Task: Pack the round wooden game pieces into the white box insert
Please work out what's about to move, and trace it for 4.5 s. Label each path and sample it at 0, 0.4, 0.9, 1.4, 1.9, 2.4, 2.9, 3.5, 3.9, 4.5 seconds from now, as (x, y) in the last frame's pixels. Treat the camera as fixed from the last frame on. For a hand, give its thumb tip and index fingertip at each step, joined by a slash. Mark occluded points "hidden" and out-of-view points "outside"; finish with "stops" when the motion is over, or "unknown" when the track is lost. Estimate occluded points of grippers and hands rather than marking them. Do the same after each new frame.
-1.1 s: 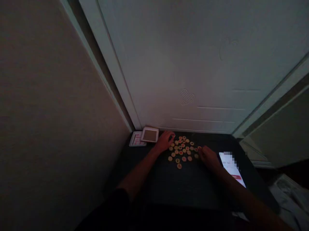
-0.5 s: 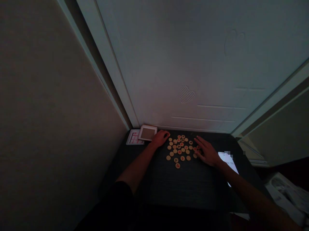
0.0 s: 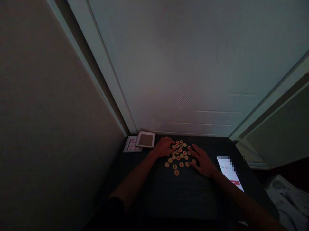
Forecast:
left hand: (174, 149)/(175, 144) (174, 143)/(174, 139) (174, 158)/(175, 152) (165, 164)/(167, 162) (164, 155)/(166, 153) (171, 161)/(173, 159) (169, 169)/(174, 166) (168, 164)/(170, 163) (170, 159)/(173, 158) (174, 156)/(174, 155)
right hand: (191, 164)/(189, 149) (190, 164)/(188, 150) (199, 160)/(198, 152) (203, 163)/(202, 160) (195, 148)/(196, 143) (196, 155)/(194, 151) (183, 173)/(180, 168) (187, 167)/(185, 164) stops

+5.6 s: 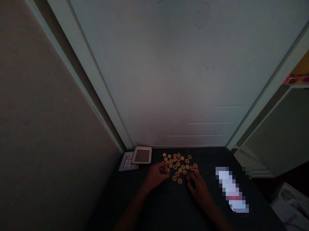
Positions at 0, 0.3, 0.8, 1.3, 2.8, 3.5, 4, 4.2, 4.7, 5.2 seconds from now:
left hand: (169, 173)/(170, 166) (161, 177)/(164, 173) (158, 178)/(162, 175) (160, 180)/(163, 178) (165, 173)/(167, 169) (163, 175)/(165, 176) (165, 167)/(164, 169) (165, 168)/(164, 167) (165, 166)/(165, 163) (164, 166)/(167, 165)
right hand: (189, 181)/(185, 175) (188, 182)/(183, 177) (187, 183)/(182, 177) (188, 183)/(186, 183) (186, 178)/(183, 177) (181, 170)/(181, 171) (181, 171)/(182, 168) (181, 172)/(181, 168) (185, 170)/(182, 168) (193, 168)/(192, 167)

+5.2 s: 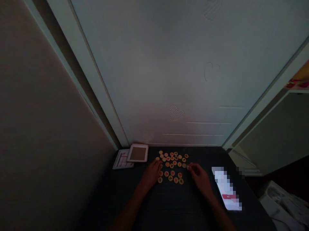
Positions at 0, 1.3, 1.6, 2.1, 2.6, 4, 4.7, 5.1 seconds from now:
left hand: (160, 165)/(163, 164) (170, 165)/(170, 161) (169, 162)/(169, 160) (166, 179)/(166, 177) (156, 177)/(156, 174) (152, 158)/(155, 155) (158, 163)/(159, 160) (164, 159)/(165, 157)
right hand: (190, 168)/(189, 167) (195, 178)/(193, 174) (198, 173)/(193, 170) (176, 209)/(172, 199) (180, 189)/(177, 182) (185, 169)/(184, 168) (185, 166)/(183, 165) (187, 167)/(186, 167)

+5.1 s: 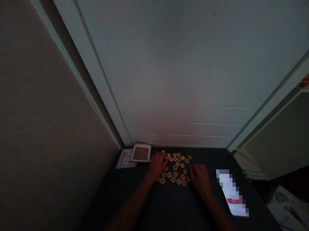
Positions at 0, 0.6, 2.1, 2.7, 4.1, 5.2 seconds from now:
left hand: (167, 159)/(168, 157) (164, 160)/(166, 159) (170, 156)/(169, 153) (171, 155)/(170, 151) (171, 191)/(170, 170) (173, 192)/(175, 165)
right hand: (190, 168)/(189, 168) (187, 161)/(184, 159) (187, 165)/(185, 167) (192, 172)/(192, 168) (185, 166)/(187, 156) (179, 188)/(179, 163)

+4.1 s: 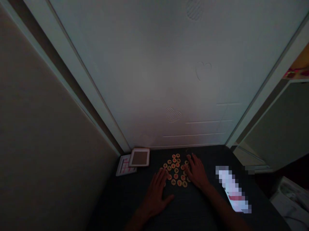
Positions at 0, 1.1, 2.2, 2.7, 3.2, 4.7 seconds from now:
white box lid with brown inside: (140, 158) (140, 158) (140, 158) (140, 158) (140, 158) (199, 149)
left hand: (172, 194)/(169, 173) (174, 194)/(174, 167) (173, 189)/(171, 163) (174, 179)/(172, 161) (155, 169)/(153, 159) (203, 160)/(205, 159)
right hand: (185, 167)/(186, 157) (179, 190)/(178, 164) (178, 188)/(174, 164) (176, 179)/(173, 161) (182, 179)/(178, 166) (208, 184)/(206, 179)

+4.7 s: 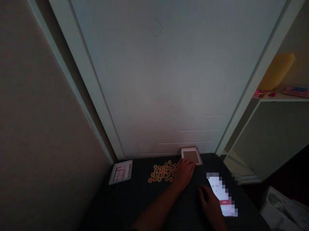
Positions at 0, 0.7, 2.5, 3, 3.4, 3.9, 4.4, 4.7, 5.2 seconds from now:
white box lid with brown inside: (192, 157) (198, 163) stops
left hand: (195, 166)/(197, 165) (141, 180)/(141, 173) (155, 227)/(156, 210) unknown
right hand: (200, 190)/(199, 185) (195, 184)/(196, 176) (189, 207)/(187, 196) (186, 185)/(186, 181) (187, 183)/(188, 183) (189, 183)/(188, 182) (190, 181)/(190, 182) stops

